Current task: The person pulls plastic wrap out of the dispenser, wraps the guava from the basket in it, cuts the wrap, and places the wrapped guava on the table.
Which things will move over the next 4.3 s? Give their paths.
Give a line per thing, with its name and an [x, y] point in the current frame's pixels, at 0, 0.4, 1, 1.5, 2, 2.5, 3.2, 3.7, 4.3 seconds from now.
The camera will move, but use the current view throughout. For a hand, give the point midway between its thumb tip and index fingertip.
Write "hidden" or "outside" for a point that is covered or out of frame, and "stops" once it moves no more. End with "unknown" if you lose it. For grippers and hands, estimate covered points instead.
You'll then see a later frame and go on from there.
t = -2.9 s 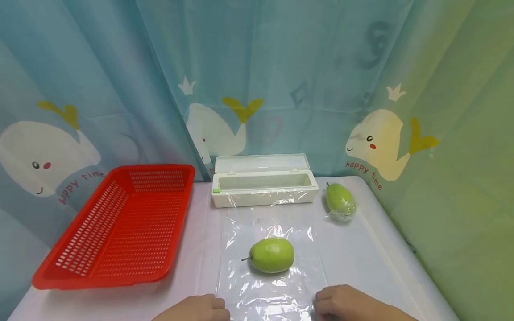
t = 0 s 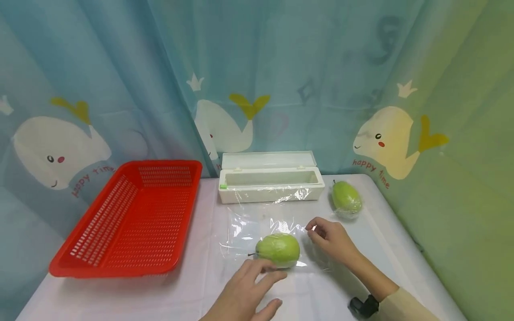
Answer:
green guava: [278, 250] [278, 250] [276, 244] [274, 245] [274, 245] [274, 245] [274, 243] [276, 240] [275, 238]
clear plastic wrap sheet: [275, 241] [275, 238] [271, 233] [270, 234] [271, 233] [272, 233] [272, 232] [273, 229] [273, 227]
left hand: [282, 283] [287, 257] [281, 248] [279, 251] [270, 241] [263, 245] [272, 245] [271, 244] [269, 243]
right hand: [309, 233] [310, 230] [307, 248] [282, 250] [279, 247] [280, 247] [279, 242] [276, 242] [281, 231]

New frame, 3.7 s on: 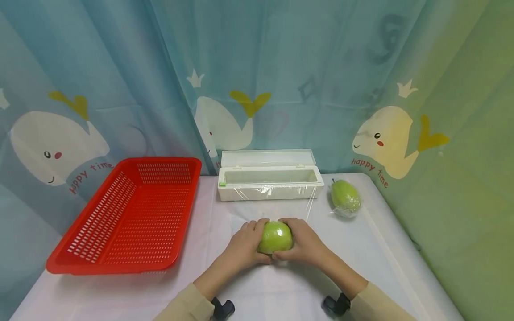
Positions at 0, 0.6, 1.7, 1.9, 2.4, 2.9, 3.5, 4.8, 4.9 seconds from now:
green guava: [275, 238] [274, 236] [271, 235] [270, 233] [272, 234] [272, 233] [272, 233] [274, 225] [273, 225]
left hand: [270, 242] [268, 241] [267, 240] [268, 237] [267, 238] [254, 227] [260, 230] [272, 225] [273, 226]
right hand: [275, 240] [280, 230] [271, 237] [274, 236] [277, 235] [278, 235] [277, 235] [276, 228] [275, 227]

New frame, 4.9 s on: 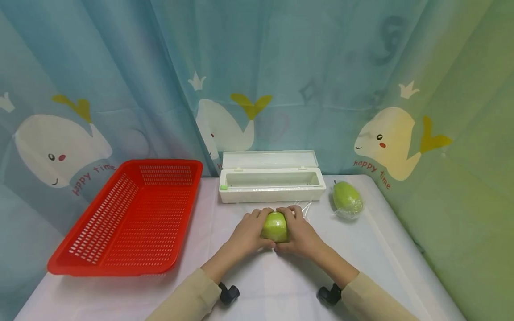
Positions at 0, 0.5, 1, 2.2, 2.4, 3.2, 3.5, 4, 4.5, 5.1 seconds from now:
green guava: [275, 226] [275, 225] [271, 223] [271, 214] [272, 211] [270, 204] stops
clear plastic wrap sheet: [275, 219] [275, 219] [273, 217] [272, 211] [272, 209] [270, 203] stops
left hand: [274, 228] [273, 227] [272, 222] [269, 217] [269, 214] [267, 206] stops
right hand: [276, 229] [281, 226] [276, 226] [274, 217] [273, 214] [273, 209] stops

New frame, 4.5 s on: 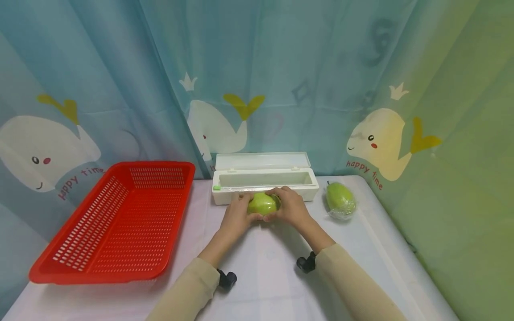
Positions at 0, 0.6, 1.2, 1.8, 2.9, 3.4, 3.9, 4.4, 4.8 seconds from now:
left hand: [259, 207] [257, 206] [222, 193] stops
right hand: [265, 206] [265, 208] [256, 198] [227, 190] [220, 192] [225, 192] [228, 191] [237, 190] [243, 190]

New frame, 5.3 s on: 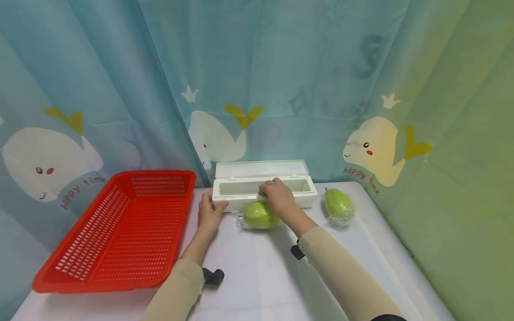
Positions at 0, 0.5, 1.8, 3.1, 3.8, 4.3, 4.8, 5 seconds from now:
clear plastic wrap sheet: [263, 217] [263, 217] [263, 217] [276, 214] stops
left hand: [219, 197] [219, 197] [216, 204] [280, 218] [284, 212] [282, 207] [283, 213] [282, 211]
right hand: [260, 196] [284, 194] [307, 197] [292, 210] [285, 222] [278, 227] [294, 213] [290, 209]

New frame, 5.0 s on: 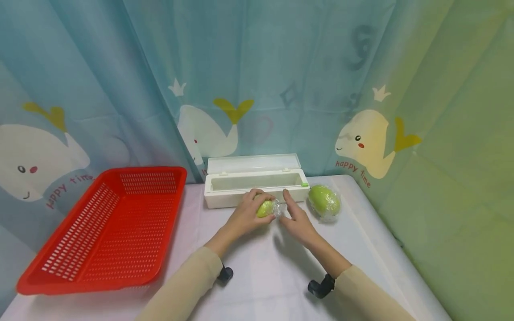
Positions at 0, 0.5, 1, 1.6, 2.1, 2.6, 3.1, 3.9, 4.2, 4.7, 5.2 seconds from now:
green guava: [263, 210] [263, 208] [263, 210] [269, 219] [269, 221] [270, 220] [274, 216] [274, 222] [272, 225] stops
clear plastic wrap sheet: [269, 209] [265, 208] [266, 210] [269, 219] [269, 221] [270, 220] [274, 217] [274, 222] [272, 224] stops
left hand: [275, 206] [271, 204] [270, 198] [272, 189] [256, 201] [261, 222] [261, 203] [267, 202] [268, 206] [265, 208] [261, 206]
right hand: [282, 204] [272, 221] [262, 233] [282, 218] [276, 222] [278, 224] [281, 219] [281, 232] [279, 228] stops

